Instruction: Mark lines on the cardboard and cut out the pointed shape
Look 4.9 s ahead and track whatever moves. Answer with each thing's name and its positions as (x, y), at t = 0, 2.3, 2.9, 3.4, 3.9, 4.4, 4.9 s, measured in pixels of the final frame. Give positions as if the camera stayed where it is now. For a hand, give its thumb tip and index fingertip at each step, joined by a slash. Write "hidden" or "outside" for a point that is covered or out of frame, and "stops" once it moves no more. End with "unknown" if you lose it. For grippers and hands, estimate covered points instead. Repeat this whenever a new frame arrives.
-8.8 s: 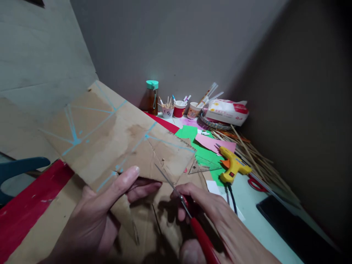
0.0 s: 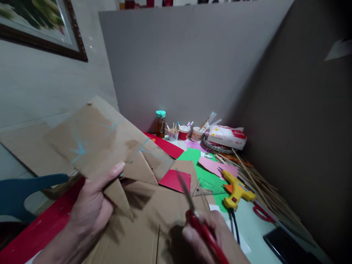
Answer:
cardboard piece with blue lines: (107, 149) (133, 154) (133, 153) (131, 151) (128, 149) (128, 155) (125, 154)
red-handled scissors: (198, 223) (194, 236) (191, 231) (188, 228) (186, 224) (186, 228) (185, 223)
left hand: (129, 166)/(121, 150) (158, 189)/(149, 176) (156, 187)/(154, 165) (157, 196)/(151, 177) (156, 190)/(153, 173) (157, 189)/(160, 188) (156, 188)/(157, 185)
right hand: (177, 227)/(202, 241) (178, 259)/(185, 252) (176, 249)/(189, 252) (165, 251)/(192, 252) (167, 240)/(192, 248) (165, 257)/(190, 250) (163, 241)/(192, 246)

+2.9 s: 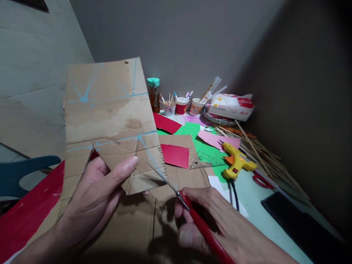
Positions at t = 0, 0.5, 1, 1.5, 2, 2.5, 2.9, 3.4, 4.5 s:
cardboard piece with blue lines: (111, 122) (106, 119) (102, 117) (103, 125) (100, 125) (105, 128) (105, 133) (115, 134) hidden
red-handled scissors: (190, 208) (187, 204) (184, 199) (185, 204) (183, 198) (184, 206) (182, 200) (183, 199) (184, 204)
left hand: (147, 164)/(144, 139) (147, 174)/(140, 152) (146, 167)/(142, 148) (146, 166)/(152, 165) (147, 164)/(149, 162) (150, 176)/(150, 169) (157, 173)/(160, 183) (154, 170)/(155, 183) unknown
right hand: (172, 231)/(187, 227) (160, 231)/(190, 225) (163, 216)/(191, 220) (160, 238)/(188, 222) (158, 219)/(190, 219) (156, 235)/(183, 223) (156, 214)/(170, 217) (156, 221)/(184, 218) (160, 231)/(180, 217)

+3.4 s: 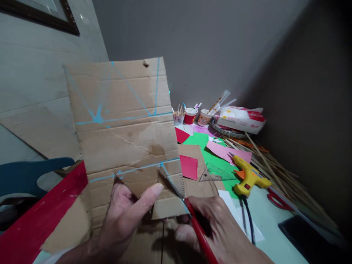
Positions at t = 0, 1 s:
right hand: (165, 233)/(192, 234) (169, 245)/(189, 233)

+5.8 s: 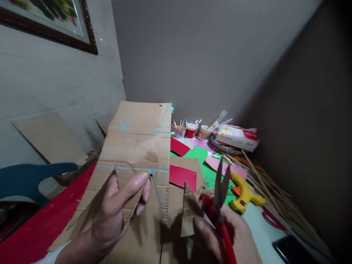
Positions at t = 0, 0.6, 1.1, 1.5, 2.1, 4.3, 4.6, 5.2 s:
cardboard piece with blue lines: (136, 150) (150, 154) (142, 150) (136, 144) (129, 136) (181, 177) (178, 179) (170, 180)
red-handled scissors: hidden (216, 212) (211, 212) (212, 202) (196, 234) (244, 188) (242, 189) (238, 188)
left hand: (150, 172)/(146, 189) (160, 182)/(148, 200) (156, 175)/(137, 192) (142, 157)/(143, 166) (139, 153)/(141, 147) (123, 143)/(131, 147) (129, 145)/(131, 148) (122, 143)/(125, 148)

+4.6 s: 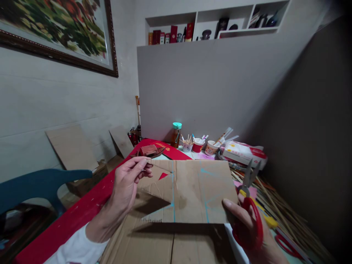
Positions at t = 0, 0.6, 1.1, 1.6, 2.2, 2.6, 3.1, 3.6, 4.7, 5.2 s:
cardboard piece with blue lines: (187, 191) (180, 191) (177, 194) (179, 189) (187, 171) (175, 172) (166, 164) (145, 148) (158, 155) (158, 153)
red-handled scissors: (247, 205) (244, 204) (241, 206) (243, 207) (249, 209) (236, 217) (228, 216) (211, 233) (208, 237) (208, 236)
left hand: (147, 158)/(147, 160) (141, 155)/(142, 159) (140, 154)/(141, 160) (132, 151)/(133, 153) (179, 191)/(179, 197) (182, 197)/(180, 215) (179, 193)/(180, 208) (163, 173)/(165, 181) (177, 187)/(179, 188) (180, 187)/(179, 194)
right hand: (222, 196)/(217, 184) (221, 200)/(212, 191) (217, 205)/(220, 208) (219, 201)/(220, 199) (229, 203)/(232, 216) (211, 208)/(213, 218) (209, 213)/(207, 225) (196, 240)/(200, 245) (194, 240)/(202, 252) (195, 240)/(203, 251)

